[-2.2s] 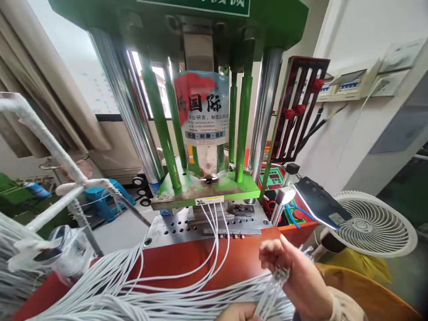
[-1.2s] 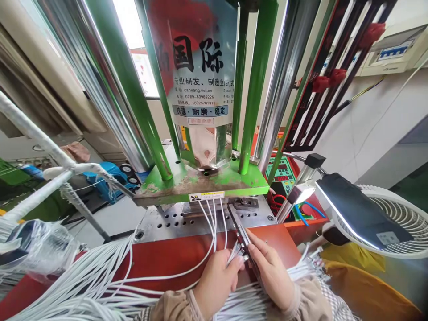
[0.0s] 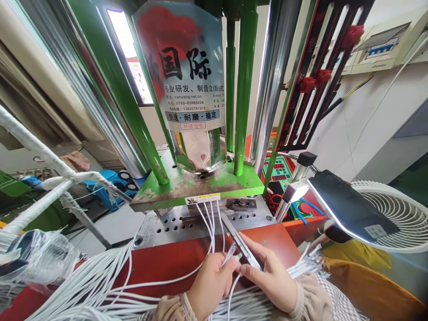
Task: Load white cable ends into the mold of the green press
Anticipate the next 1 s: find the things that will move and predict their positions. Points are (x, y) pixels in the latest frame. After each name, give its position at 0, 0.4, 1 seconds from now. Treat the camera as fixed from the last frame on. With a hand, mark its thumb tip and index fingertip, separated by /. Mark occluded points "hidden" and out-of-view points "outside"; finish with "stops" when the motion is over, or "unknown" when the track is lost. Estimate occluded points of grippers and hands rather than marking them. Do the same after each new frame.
metal connector holder bar: (241, 244) (251, 249) (241, 246)
bunch of white cables: (230, 264) (230, 269) (233, 275)
left hand: (240, 252)/(236, 276) (233, 240)/(234, 256) (231, 241)/(235, 254)
right hand: (239, 265)/(234, 232) (245, 252)/(237, 232) (242, 264)/(234, 238)

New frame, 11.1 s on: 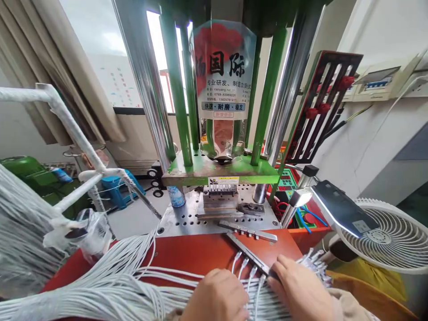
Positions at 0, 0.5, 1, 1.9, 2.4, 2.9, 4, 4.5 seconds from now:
metal connector holder bar: (250, 255) hidden hidden (221, 192) hidden hidden hidden hidden
bunch of white cables: (246, 276) (228, 210) (227, 209) (226, 222) stops
left hand: (245, 301)/(244, 301) (234, 231)/(228, 238) (221, 199)/(225, 191) unknown

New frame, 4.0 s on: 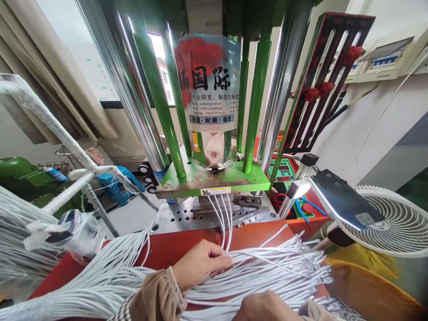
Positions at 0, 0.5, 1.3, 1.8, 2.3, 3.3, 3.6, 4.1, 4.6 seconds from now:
metal connector holder bar: (249, 224) (249, 224) (251, 229) (249, 236) (242, 230) (246, 235) (254, 240) (251, 231) (247, 234)
bunch of white cables: hidden (287, 274) (239, 244) (238, 245) (237, 247) (239, 249) (239, 255) (237, 258) (240, 261)
right hand: outside (285, 248)/(279, 270) (255, 232)/(248, 222) (247, 230)/(238, 225) (247, 236)/(240, 221) (247, 254)/(241, 225) (247, 240)/(242, 224) (247, 237)/(244, 221) (247, 247)/(240, 226)

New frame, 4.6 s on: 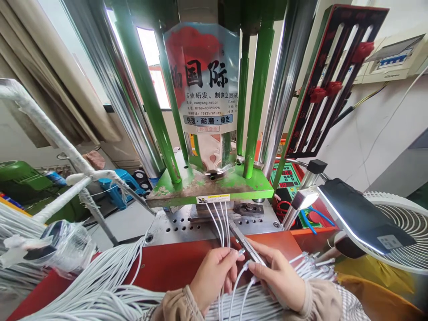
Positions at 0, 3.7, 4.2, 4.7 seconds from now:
metal connector holder bar: (249, 250) (252, 261) (221, 190) hidden
bunch of white cables: (241, 281) (242, 294) (217, 208) (219, 216)
left hand: (239, 247)/(241, 262) (217, 295)/(221, 291) (224, 228)/(220, 234) (212, 201)/(218, 191)
right hand: (248, 265)/(241, 239) (272, 287)/(274, 288) (237, 192)/(237, 195) unknown

